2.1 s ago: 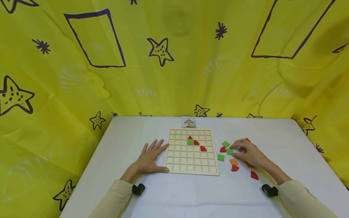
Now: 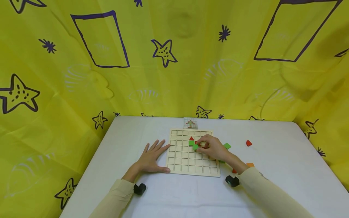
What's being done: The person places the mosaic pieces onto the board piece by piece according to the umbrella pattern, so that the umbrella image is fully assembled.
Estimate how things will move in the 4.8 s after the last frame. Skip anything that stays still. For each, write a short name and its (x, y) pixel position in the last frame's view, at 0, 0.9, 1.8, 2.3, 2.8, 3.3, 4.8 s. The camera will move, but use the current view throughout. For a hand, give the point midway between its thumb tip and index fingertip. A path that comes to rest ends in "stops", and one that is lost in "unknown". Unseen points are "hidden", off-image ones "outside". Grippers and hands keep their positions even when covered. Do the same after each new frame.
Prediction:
right hand: (201, 148) (197, 149) (196, 150) (196, 150) (202, 149) (219, 147) (232, 147)

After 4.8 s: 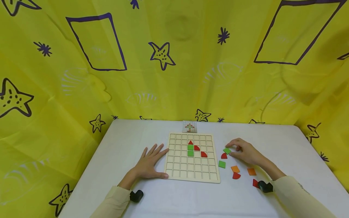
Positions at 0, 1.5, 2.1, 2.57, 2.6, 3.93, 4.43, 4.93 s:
green square tile: (227, 151) (226, 149) (216, 148) (205, 150) (204, 150) (197, 153) stops
right hand: (232, 152) (231, 151) (221, 150) (210, 152) (209, 152) (202, 155) stops

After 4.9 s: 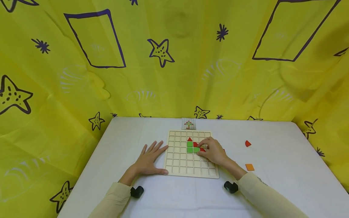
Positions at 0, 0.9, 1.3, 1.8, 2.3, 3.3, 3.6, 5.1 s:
green square tile: (221, 161) (221, 161) (221, 161) (221, 161) (221, 161) (221, 160) (221, 160) (215, 144)
right hand: (201, 151) (202, 150) (211, 149) (220, 153) (224, 160) (226, 162) (225, 162) (220, 146)

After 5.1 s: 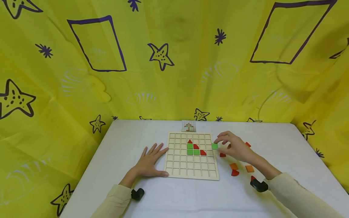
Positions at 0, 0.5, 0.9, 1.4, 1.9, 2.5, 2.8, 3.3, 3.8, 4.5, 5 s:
green square tile: (214, 146) (200, 144) (189, 146) (184, 148) (183, 150) stops
right hand: (220, 148) (205, 146) (194, 147) (188, 150) stops

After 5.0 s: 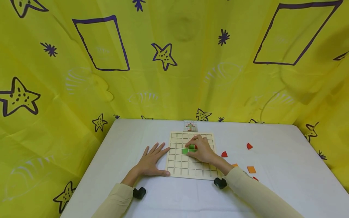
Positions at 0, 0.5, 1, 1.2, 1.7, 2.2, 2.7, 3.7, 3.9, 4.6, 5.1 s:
red quarter-circle tile: (224, 154) (224, 154) (224, 154) (224, 154) (224, 154) (224, 154) (224, 155) (217, 146) (213, 143) (193, 142) (186, 145)
right hand: (190, 151) (197, 145) (220, 142) (229, 142) (236, 146) (231, 153) (230, 156) (223, 147) (218, 145) (198, 144) (190, 146)

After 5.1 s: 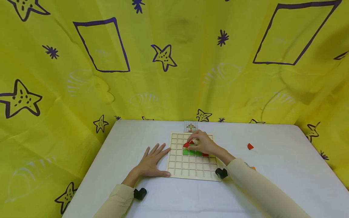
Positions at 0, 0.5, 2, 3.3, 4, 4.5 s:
right hand: (191, 146) (190, 147) (191, 147) (238, 139) (252, 146) (255, 147)

